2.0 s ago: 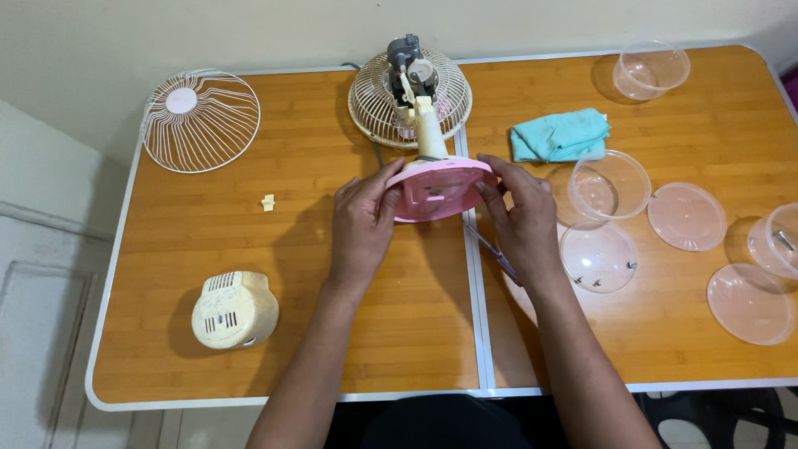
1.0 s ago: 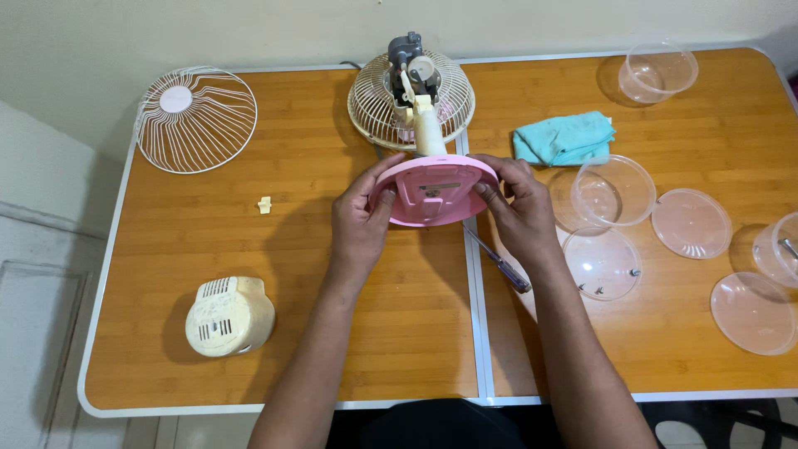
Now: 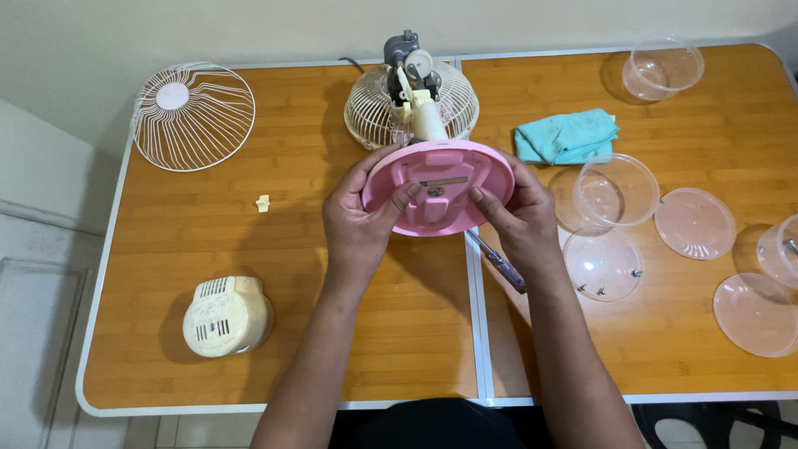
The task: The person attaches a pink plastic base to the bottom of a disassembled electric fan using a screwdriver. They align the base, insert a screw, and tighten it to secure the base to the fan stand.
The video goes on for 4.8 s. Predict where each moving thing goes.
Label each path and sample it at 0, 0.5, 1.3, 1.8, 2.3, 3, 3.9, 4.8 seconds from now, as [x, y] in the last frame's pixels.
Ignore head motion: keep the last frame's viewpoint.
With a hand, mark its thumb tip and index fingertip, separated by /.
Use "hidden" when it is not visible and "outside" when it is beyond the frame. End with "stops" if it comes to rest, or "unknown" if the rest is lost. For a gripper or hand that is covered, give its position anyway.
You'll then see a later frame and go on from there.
pink plastic fan base: [438, 188] [449, 181] [449, 183] [449, 184] [453, 184] [454, 182] [461, 171] [460, 170]
cream fan body with motor and grille: [415, 100] [417, 97] [421, 93] [422, 93] [428, 90] stops
left hand: [417, 185]/[398, 146] [428, 180]/[405, 144] [423, 181]/[406, 149] [424, 174]/[415, 153] [430, 177]/[417, 144] [427, 177]/[410, 140] [453, 203]/[441, 168] [452, 202]/[447, 185]
right hand: [474, 193]/[482, 154] [484, 184]/[505, 137] [487, 187]/[524, 143] [488, 183]/[513, 139] [492, 183]/[511, 143] [479, 186]/[493, 150] [491, 178]/[510, 146] [495, 176]/[511, 150]

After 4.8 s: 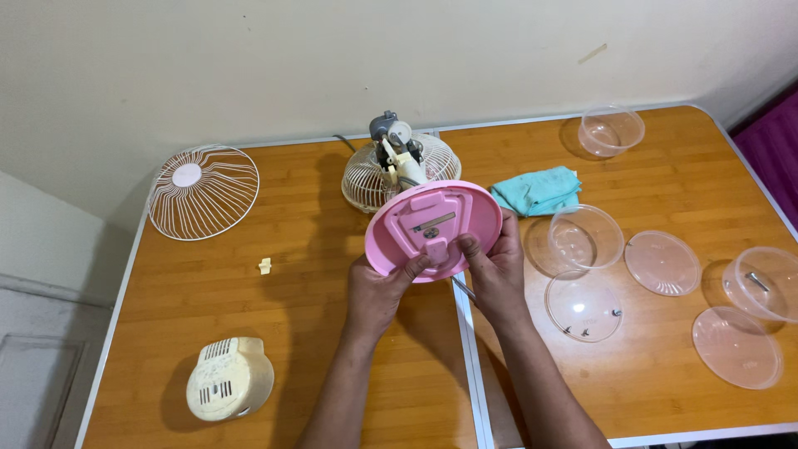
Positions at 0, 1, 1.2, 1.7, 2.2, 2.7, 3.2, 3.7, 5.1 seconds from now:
pink plastic fan base: [433, 231] [422, 245] [422, 246] [417, 250] [418, 253] [416, 260] [416, 262] [412, 262] [417, 256]
cream fan body with motor and grille: [401, 165] [399, 170] [398, 172] [396, 173] stops
purple-handled screwdriver: [469, 293] hidden hidden hidden hidden hidden hidden hidden [522, 342]
left hand: [427, 260]/[422, 245] [410, 254]/[401, 235] [408, 253]/[401, 234] [397, 255]/[391, 242] [398, 259]/[385, 240] [402, 270]/[384, 249] [398, 274]/[383, 238] [378, 271]/[357, 238] [495, 356]/[511, 332]
right hand: [463, 235]/[475, 212] [447, 247]/[452, 220] [443, 249]/[451, 222] [440, 253]/[445, 226] [437, 256]/[441, 231] [437, 266]/[441, 239] [431, 269]/[443, 231] [448, 275]/[464, 232] [524, 364]/[530, 347]

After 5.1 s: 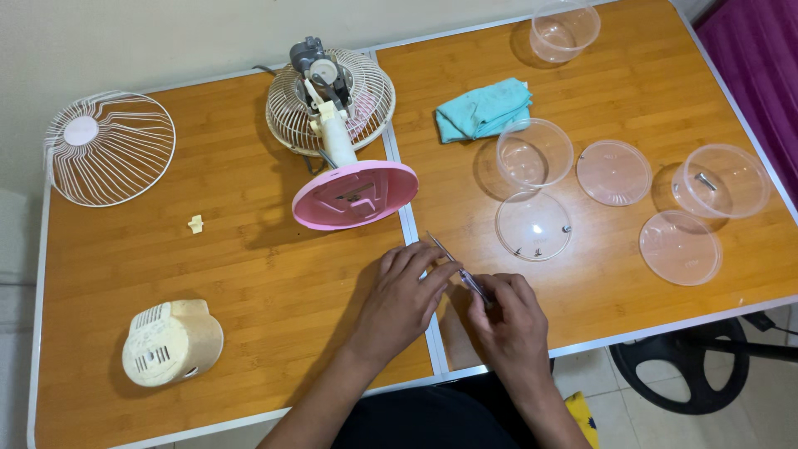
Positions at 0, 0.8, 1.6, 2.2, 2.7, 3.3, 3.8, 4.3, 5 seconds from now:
purple-handled screwdriver: [465, 276] [541, 325] [597, 297] [592, 291] [594, 288] [516, 283] [466, 298] [424, 306] [406, 313]
small metal screw: [566, 229] [566, 229] [566, 229] [566, 229] [565, 226] [473, 235] [419, 252] [381, 245] [378, 261]
left hand: [442, 291]/[457, 265] [535, 327]/[547, 302] [555, 310]/[606, 275] [551, 300]/[600, 268] [549, 303]/[597, 268] [463, 256]/[458, 216] [411, 260]/[418, 250] [363, 253]/[371, 247] [361, 266]/[370, 264]
right hand: [471, 295]/[477, 279] [539, 339]/[555, 330] [590, 304]/[608, 298] [587, 297]/[601, 293] [591, 299]/[606, 294] [532, 312]/[538, 297] [485, 327]/[489, 312] [439, 332]/[452, 322] [415, 338]/[428, 333]

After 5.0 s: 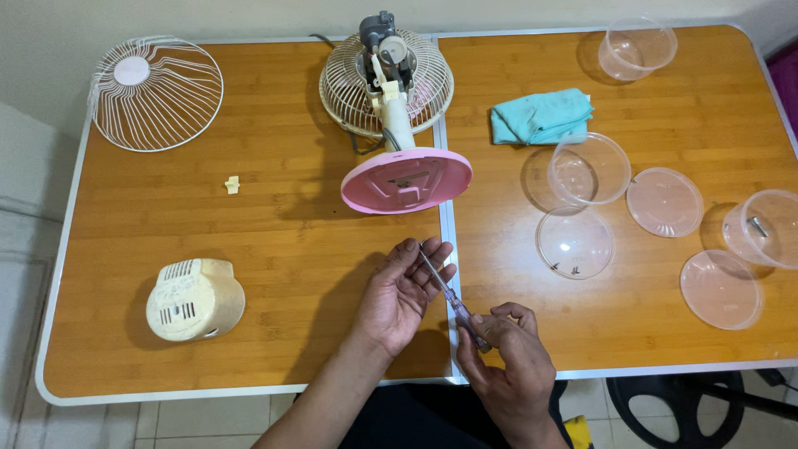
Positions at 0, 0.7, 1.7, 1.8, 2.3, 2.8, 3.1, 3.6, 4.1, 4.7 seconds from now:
purple-handled screwdriver: [454, 301] [447, 297] [444, 271] [441, 268] [437, 270] [448, 281] [452, 283] [450, 282] [448, 278] [445, 274]
small metal screw: [419, 244] [415, 238] [414, 216] [416, 217] [410, 217] [403, 229] [404, 239] [403, 239] [409, 237] [408, 234]
left hand: [408, 246]/[416, 246] [409, 243]/[410, 241] [411, 220]/[408, 219] [409, 217]/[409, 216] [406, 217]/[402, 213] [400, 239]/[400, 233] [401, 250]/[395, 249] [397, 241]/[406, 228] [403, 238]/[408, 230] [410, 238]/[408, 231]
right hand: [459, 327]/[476, 324] [447, 321]/[462, 322] [442, 290]/[453, 291] [437, 289]/[451, 292] [436, 289]/[448, 289] [451, 302]/[468, 307] [455, 304]/[474, 308] [457, 303]/[472, 300] [454, 299]/[471, 299] [453, 294]/[464, 295]

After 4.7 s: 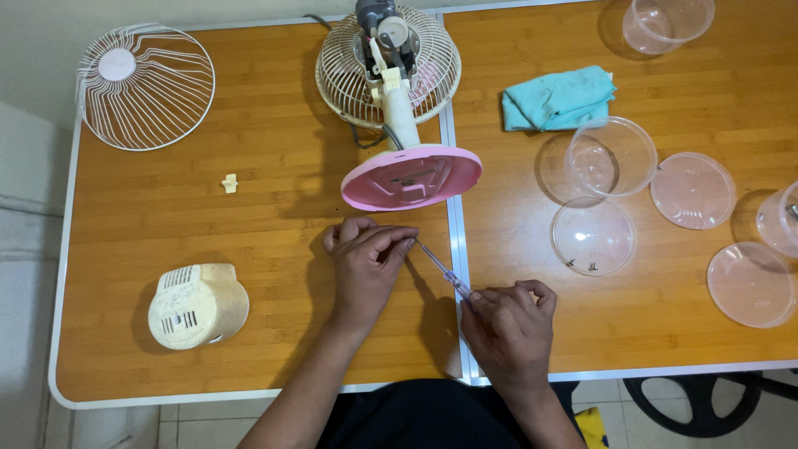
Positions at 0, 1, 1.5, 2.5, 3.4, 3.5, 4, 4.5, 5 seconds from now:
purple-handled screwdriver: [454, 281] [446, 270] stops
small metal screw: [414, 237] [421, 216] [418, 211] [410, 208] [414, 207] [414, 208] [414, 207] hidden hidden
left hand: [416, 242]/[414, 234] [421, 240]/[422, 212] [419, 244]/[418, 205] [413, 250]/[415, 202] [416, 246]/[413, 208] [416, 246]/[412, 208] [417, 246]/[415, 209] [417, 247]/[416, 205] [418, 246]/[415, 200]
right hand: [463, 301]/[475, 304] [447, 292]/[458, 295] [440, 288]/[452, 288] [439, 289]/[454, 289] stops

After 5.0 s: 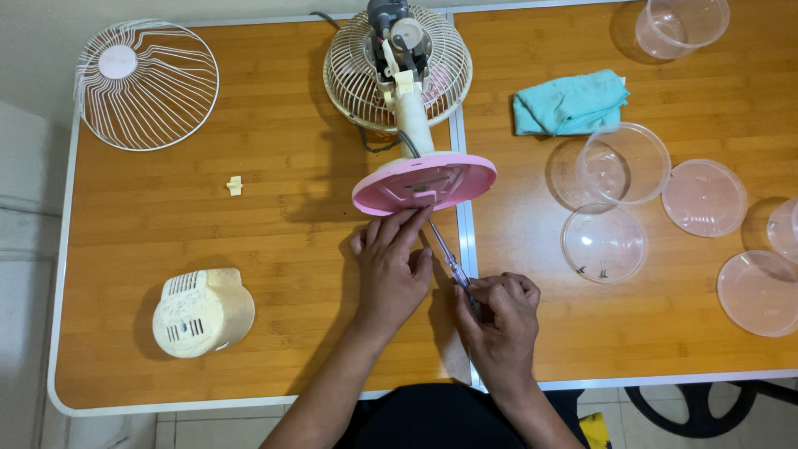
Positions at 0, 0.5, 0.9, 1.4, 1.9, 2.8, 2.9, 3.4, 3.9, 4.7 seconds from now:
left hand: [429, 251]/[427, 206] [426, 251]/[428, 204] [422, 251]/[423, 205] [421, 253]/[411, 215] [423, 253]/[412, 213] [420, 251]/[417, 213] [418, 250]/[417, 212] [418, 249]/[421, 220] [420, 254]/[428, 203] [422, 259]/[427, 202]

